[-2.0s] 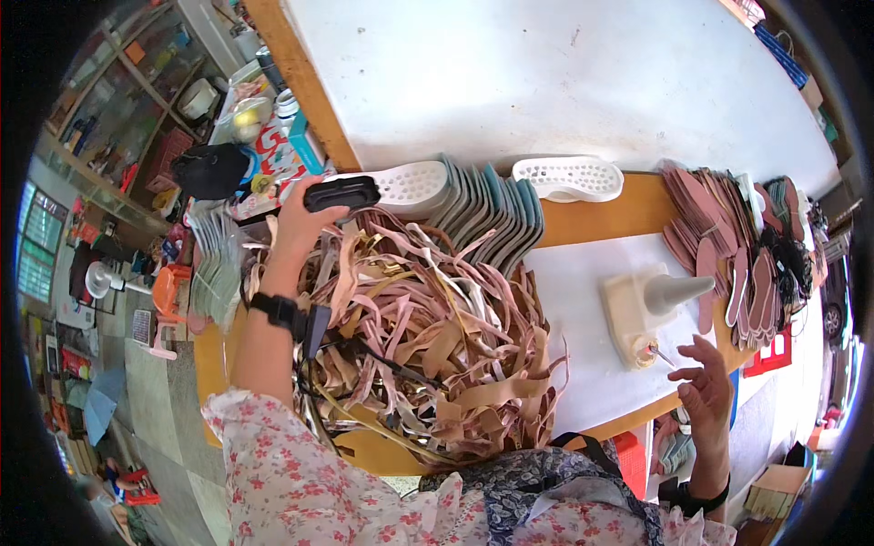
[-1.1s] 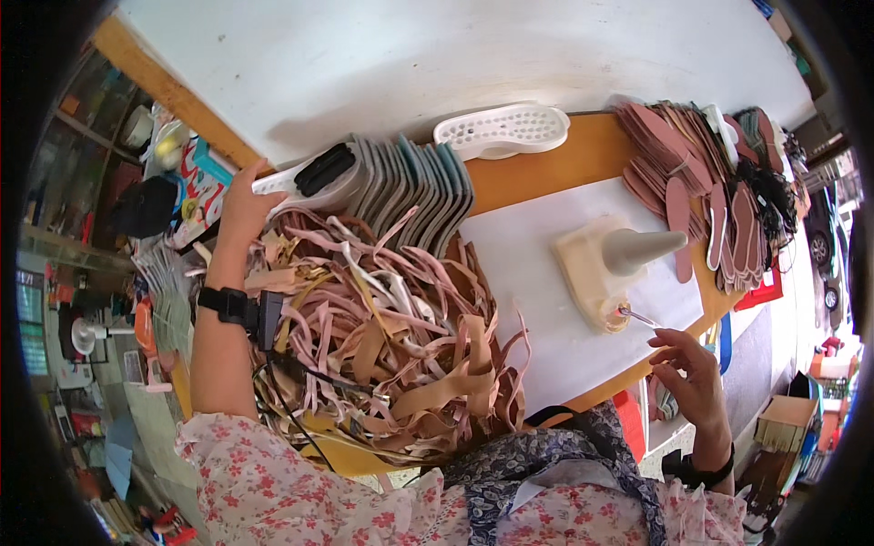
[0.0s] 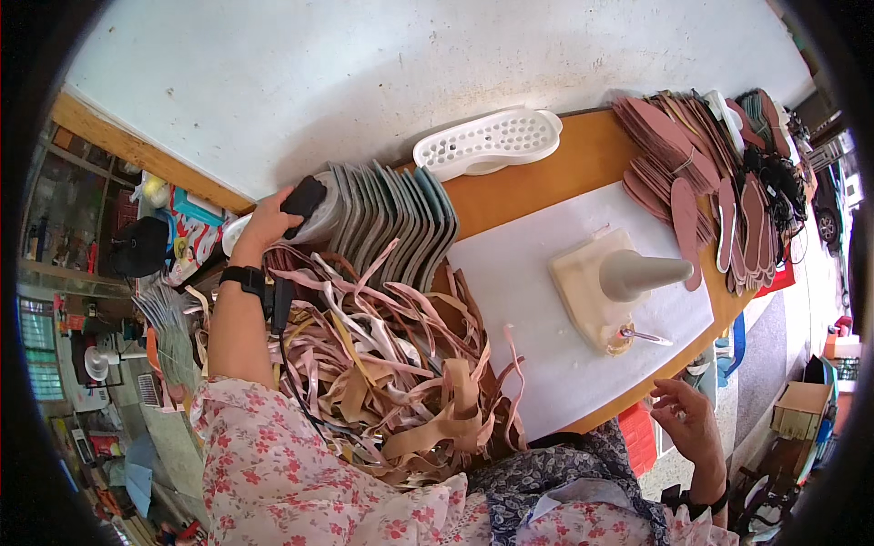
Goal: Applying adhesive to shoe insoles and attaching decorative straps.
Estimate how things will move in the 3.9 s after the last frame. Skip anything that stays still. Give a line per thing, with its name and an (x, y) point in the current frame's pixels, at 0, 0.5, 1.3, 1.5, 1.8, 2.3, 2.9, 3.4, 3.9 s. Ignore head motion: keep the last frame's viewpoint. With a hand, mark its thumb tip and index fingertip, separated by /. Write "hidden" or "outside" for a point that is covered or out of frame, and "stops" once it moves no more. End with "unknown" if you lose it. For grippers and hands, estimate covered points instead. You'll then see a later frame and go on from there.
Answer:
left hand: (301, 224)/(297, 192) (291, 220)/(311, 185) (248, 410)/(227, 376) (281, 471)/(266, 453) (507, 473)/(509, 460) (523, 440)/(523, 430) (482, 427)/(482, 420) (469, 420)/(466, 413) (471, 419)/(467, 413)
right hand: (651, 415)/(657, 387) (654, 422)/(659, 394) (615, 390)/(608, 367) (608, 395)/(598, 375) (599, 413)/(589, 397) (615, 406)/(600, 406) (662, 397)/(650, 391) (644, 339)/(646, 329) (661, 384)/(659, 388)

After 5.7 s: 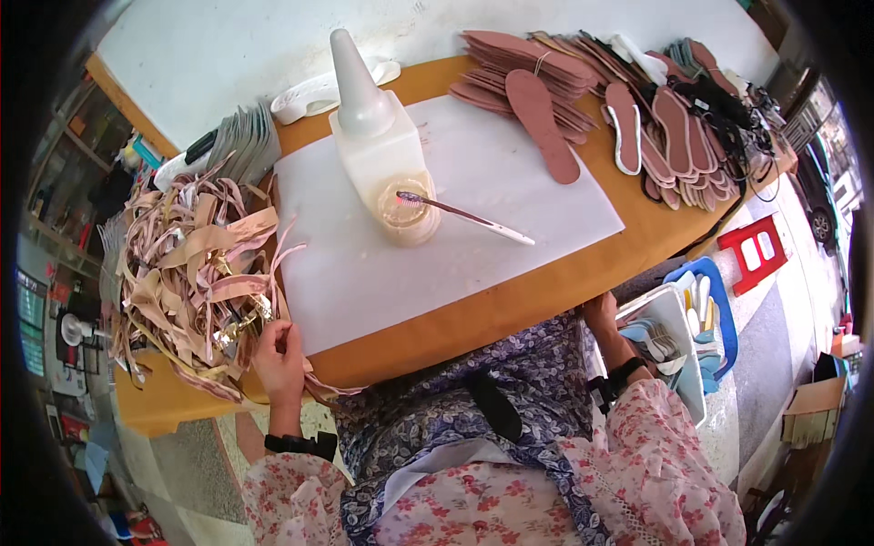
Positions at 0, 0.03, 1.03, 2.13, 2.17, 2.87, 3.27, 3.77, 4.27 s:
red plastic stool: hidden hidden hidden hidden hidden (485, 436) (485, 436) (446, 438) (436, 436)
left hand: (293, 330)/(291, 329) (293, 330)/(290, 330) (295, 359)/(291, 356) (289, 323)/(286, 319) (290, 323)/(287, 319) (310, 367)/(308, 333) (309, 360)/(313, 326) (306, 359)/(308, 325) (303, 366)/(305, 340)
right hand: (589, 286)/(589, 288) (596, 283)/(596, 285) (595, 297)/(593, 288) (582, 252)/(586, 236) (576, 253)/(581, 234) (575, 406)/(595, 386) (474, 498)/(507, 484) (487, 485)/(531, 467) (491, 490)/(533, 463)

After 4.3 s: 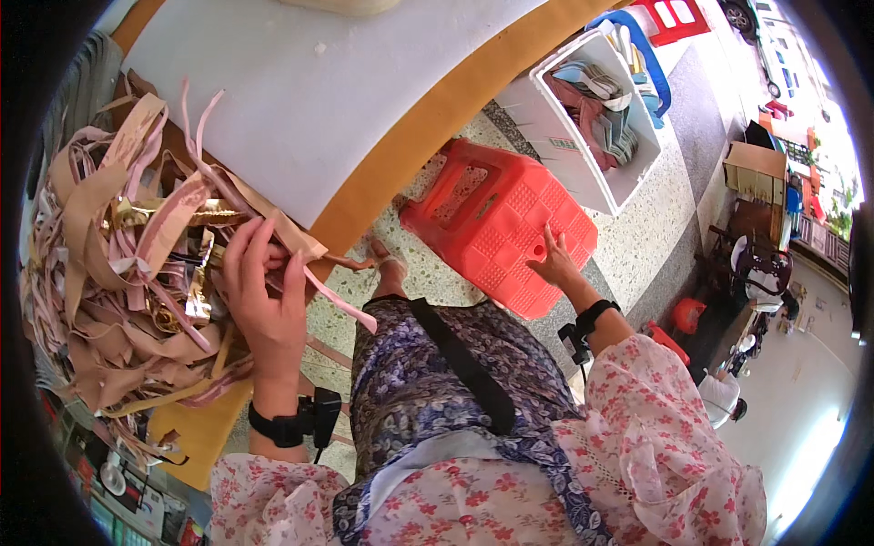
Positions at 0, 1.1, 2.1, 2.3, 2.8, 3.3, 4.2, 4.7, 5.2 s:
red plastic stool: (508, 225) (448, 278) (470, 264) (464, 281) (513, 262) (541, 256) (514, 241) (519, 224) (515, 220)
left hand: (297, 256)/(277, 220) (441, 261)/(459, 244) (447, 285)/(456, 288) (468, 304)/(477, 290) (465, 303)/(482, 286) (455, 316)/(472, 295) (461, 292)/(454, 284) (463, 249)/(448, 239) (463, 253)/(440, 246)
right hand: (525, 266)/(548, 222) (489, 247)/(473, 220) (475, 276)/(490, 250) (487, 284)/(494, 255) (584, 173)/(578, 172) (584, 188)/(573, 190) (542, 201)/(538, 187) (566, 188)/(556, 197) (554, 185)/(554, 200)

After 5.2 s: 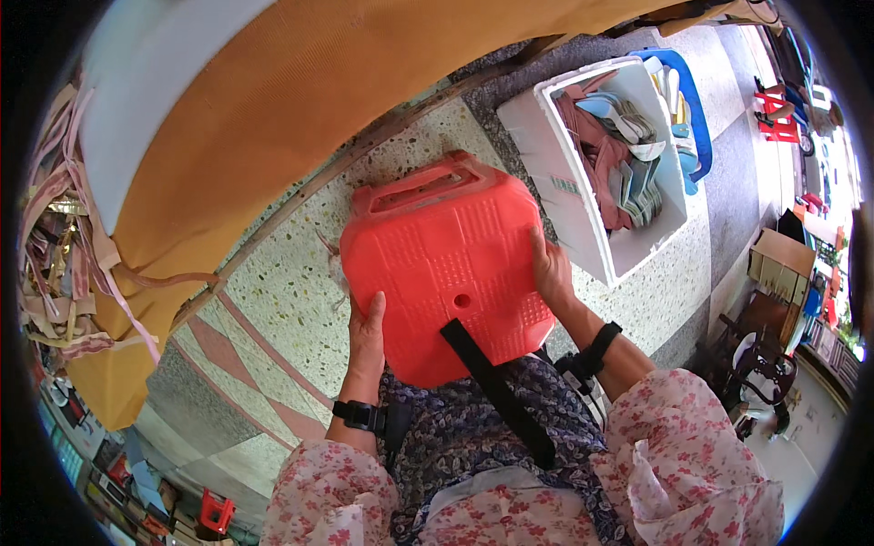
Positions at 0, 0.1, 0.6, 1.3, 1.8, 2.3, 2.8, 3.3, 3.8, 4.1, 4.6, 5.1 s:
red plastic stool: (445, 266) (446, 265) (438, 267) (162, 456) (162, 456) (162, 456) hidden hidden hidden hidden hidden hidden
pink shoe insole: hidden hidden hidden hidden hidden hidden hidden hidden hidden hidden outside (165, 61)
left hand: (377, 292)/(365, 275) (377, 295)/(369, 279) (371, 295)/(357, 280) (146, 321)/(97, 258) (157, 307)/(103, 253) (150, 297)/(102, 241) (155, 306)/(112, 255) (84, 319)/(65, 298) unknown
right hand: (529, 231)/(530, 251) (523, 222)/(528, 239) (511, 207)/(522, 217) (399, 101)/outside outside/(746, 246) unknown

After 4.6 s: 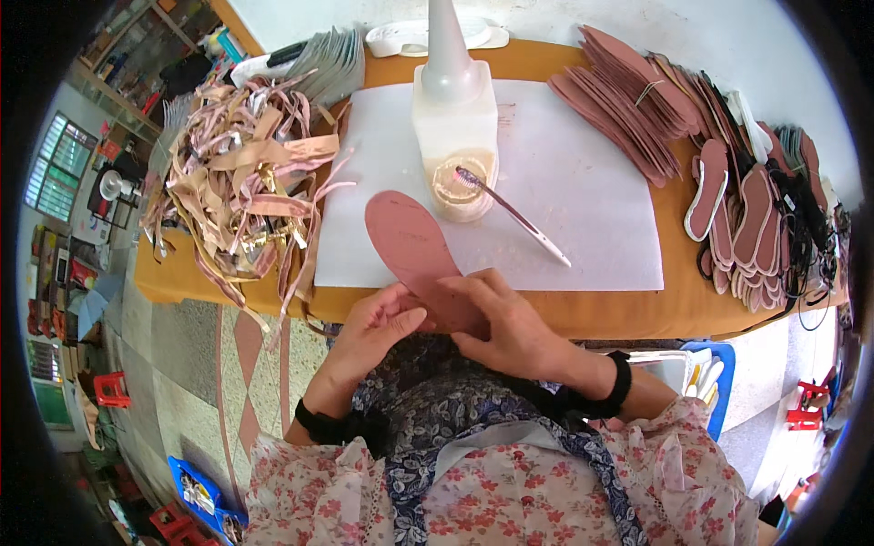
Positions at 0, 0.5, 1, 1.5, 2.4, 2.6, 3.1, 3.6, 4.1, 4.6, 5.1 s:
pink shoe insole: (425, 265) (407, 260) (409, 258) (407, 250) (396, 244) (400, 253) (408, 281) (413, 280) (409, 283) (415, 289) (403, 286)
purple and white toothbrush: (515, 214) (515, 214) (510, 194) (502, 183) (459, 254) (455, 245) (460, 202) (429, 243) (454, 210) (497, 195) (499, 185)
left hand: (421, 310)/(432, 288) (395, 261)/(400, 253) (399, 254)/(404, 244) (399, 255)/(403, 246) (385, 247)/(391, 239) (384, 254)/(388, 245) (396, 292)/(402, 278) (402, 288)/(404, 275) (398, 294)/(396, 288) (405, 290)/(410, 284) (391, 283)/(395, 277)
right hand: (460, 334)/(450, 276) (528, 250)/(536, 205) (560, 232)/(536, 192) (538, 207)/(526, 184) (490, 271)/(484, 250) (482, 261)/(478, 241) (487, 218)/(484, 202) (459, 258)/(452, 238) (481, 227)/(478, 208) (524, 216)/(525, 200) (529, 200)/(532, 197)

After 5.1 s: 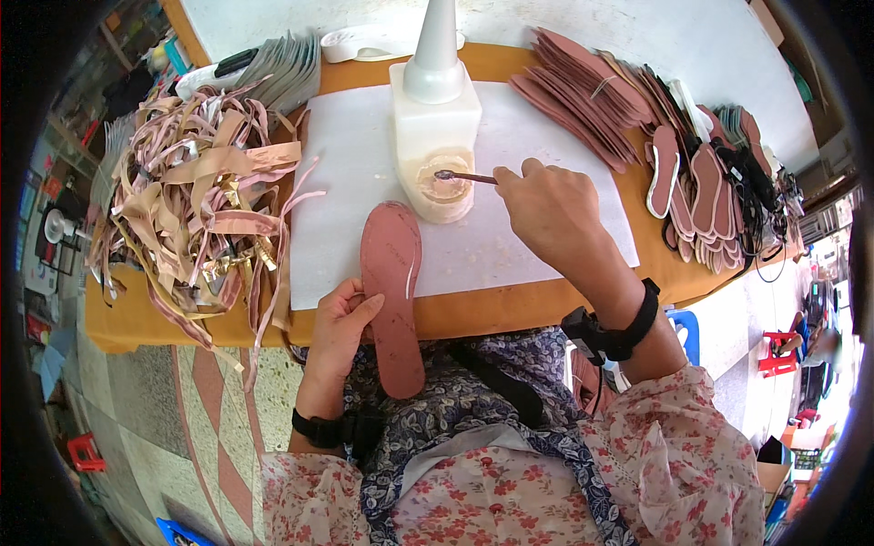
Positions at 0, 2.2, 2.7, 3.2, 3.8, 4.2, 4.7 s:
pink shoe insole: (392, 298) (398, 294) (389, 279) (364, 272) (347, 269) (366, 268) (391, 267)
purple and white toothbrush: (492, 180) (418, 252) (429, 256) (434, 270) (467, 301) (470, 258) (508, 225)
left hand: (378, 295)/(381, 289) (391, 304)/(390, 286) (385, 291)/(379, 275) (360, 287)/(350, 268) (343, 277)/(331, 263) (355, 278)/(342, 258) (302, 285)/(327, 263)
right hand: (519, 194)/(519, 192) (443, 263)/(439, 245) (458, 275)/(452, 257) (463, 286)/(455, 268) (489, 316)/(481, 301) (460, 310)/(462, 294) (486, 292)/(492, 287)

